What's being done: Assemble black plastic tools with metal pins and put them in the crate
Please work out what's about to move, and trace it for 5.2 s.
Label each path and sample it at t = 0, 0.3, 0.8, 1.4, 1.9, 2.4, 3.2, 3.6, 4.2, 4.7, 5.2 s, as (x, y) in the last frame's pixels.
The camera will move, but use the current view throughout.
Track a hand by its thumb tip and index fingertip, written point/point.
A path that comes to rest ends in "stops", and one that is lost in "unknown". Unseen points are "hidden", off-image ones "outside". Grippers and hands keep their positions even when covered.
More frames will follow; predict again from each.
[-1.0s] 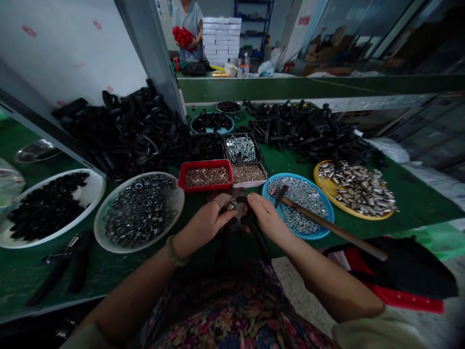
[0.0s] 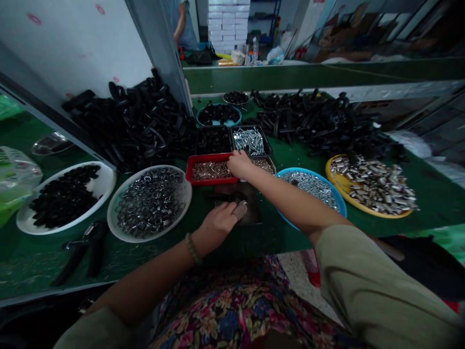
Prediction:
wooden-handled hammer: (335, 217) (335, 217) (335, 217) (335, 217) (335, 217) (335, 217) (321, 215) (273, 211) (305, 195) (316, 196) (316, 196)
black plastic lever handle: (231, 192) (228, 194) (228, 194) (228, 194) (237, 196) (239, 196) (237, 195) (235, 193) (243, 210) stops
left hand: (230, 215)/(242, 209) (216, 167)/(220, 166) (218, 168)/(222, 166) (221, 168)/(223, 162) (229, 199)/(234, 186) (232, 197)/(242, 190) (232, 206)/(235, 202) (228, 213)/(234, 202) (229, 202)/(228, 205) (254, 161)/(253, 165) (247, 167)/(249, 168)
right hand: (230, 168)/(230, 170) (229, 169)/(228, 167) (244, 179)/(242, 179) (247, 195)/(247, 196) (249, 199)/(250, 202) (246, 198)/(249, 202) (297, 200)/(297, 191) (265, 205)/(261, 195) (269, 174)/(269, 171) (260, 165)/(260, 165) (252, 175)/(250, 175)

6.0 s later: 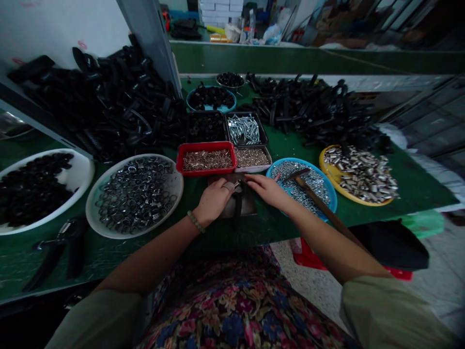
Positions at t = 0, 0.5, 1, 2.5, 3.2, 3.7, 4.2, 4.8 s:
wooden-handled hammer: (327, 212) (322, 204) (267, 198) (287, 210) (278, 211) (292, 209) (322, 220) (322, 220)
black grip handle with metal spring: (230, 190) (232, 189) (231, 190) (235, 188) (228, 195) (227, 197) (227, 197) (230, 202)
black plastic lever handle: (238, 204) (239, 202) (241, 203) (243, 205) (241, 206) (241, 206) (241, 206) (250, 212)
left hand: (234, 190)/(231, 191) (232, 202)/(235, 194) (231, 202)/(234, 193) (238, 192)/(238, 190) (226, 212)/(229, 196) (183, 204)/(190, 193) (64, 159)/(65, 166) (208, 203)/(206, 198)
right hand: (250, 183)/(244, 179) (312, 202)/(315, 192) (266, 196)/(260, 183) (284, 206)/(277, 193) (272, 214)/(266, 193) (278, 215)/(272, 198) unknown

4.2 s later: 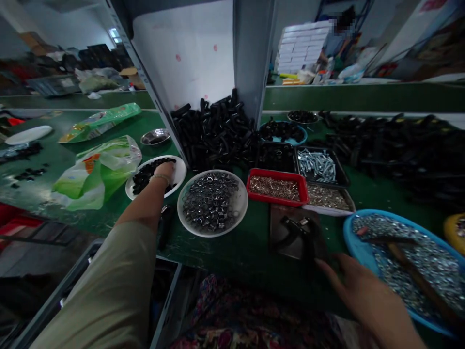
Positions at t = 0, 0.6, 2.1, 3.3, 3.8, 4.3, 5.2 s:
black grip handle with metal spring: (291, 233) (297, 241) (157, 220) stops
black plastic lever handle: (309, 248) (326, 264) (160, 233) (173, 234) (173, 234) (173, 234) hidden
silver bolt with black knob: hidden hidden hidden (331, 229) (323, 245) (309, 248) (305, 257)
left hand: (178, 165)/(177, 169) (289, 234)/(285, 228) (156, 226)/(153, 221) (300, 188)/(298, 185) (312, 226)/(311, 222) (304, 252)/(303, 244) (288, 230)/(283, 220)

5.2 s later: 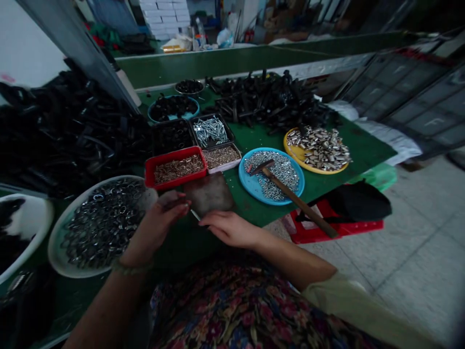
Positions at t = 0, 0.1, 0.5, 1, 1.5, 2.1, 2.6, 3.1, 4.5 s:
silver bolt with black knob: (199, 219) (213, 206) (289, 185) (252, 195) (226, 195) (213, 199) (220, 188) (201, 208) (221, 222)
black plastic grip handle: hidden hidden hidden hidden hidden hidden (37, 149) (173, 206) (206, 219)
left hand: (183, 205)/(181, 198) (210, 207)/(206, 193) (262, 181)/(269, 181) (248, 186)/(247, 183) (208, 195)/(214, 197) (171, 188)/(191, 177) (65, 148)/(62, 151) (175, 178)/(192, 180) (222, 230)/(217, 203)
right hand: (212, 226)/(198, 223) (223, 217)/(209, 208) (295, 191)/(294, 184) (258, 203)/(253, 197) (230, 200)/(227, 193) (219, 203)/(218, 198) (224, 192)/(223, 188) (215, 212)/(204, 210) (226, 225)/(222, 209)

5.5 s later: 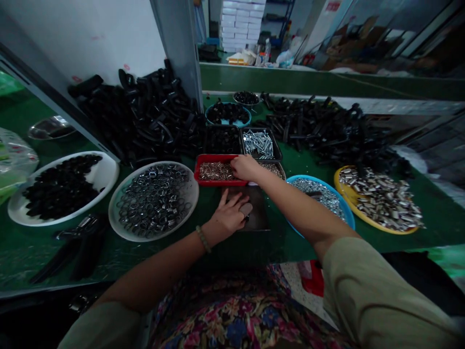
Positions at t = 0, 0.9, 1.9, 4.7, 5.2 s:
left hand: (244, 219)/(251, 207) (244, 219)/(244, 197) (244, 217)/(243, 195) unknown
right hand: (233, 169)/(232, 169) (255, 197)/(251, 198) (264, 202)/(264, 194) (362, 174)/(366, 174) (409, 194)/(407, 196)

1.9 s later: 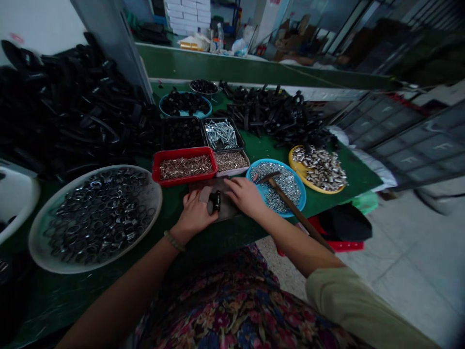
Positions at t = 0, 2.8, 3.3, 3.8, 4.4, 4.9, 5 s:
silver bolt with black knob: (218, 198) hidden hidden hidden (216, 187) (213, 191) (218, 189)
black plastic grip handle: (214, 203) hidden hidden (206, 191) (207, 196) (205, 198) (210, 194)
right hand: (233, 191)/(232, 183) (308, 152)/(312, 152) (339, 163)/(338, 166) (320, 162)/(317, 161) (320, 168)/(321, 161) (322, 165)/(325, 161) (328, 161)/(331, 157)

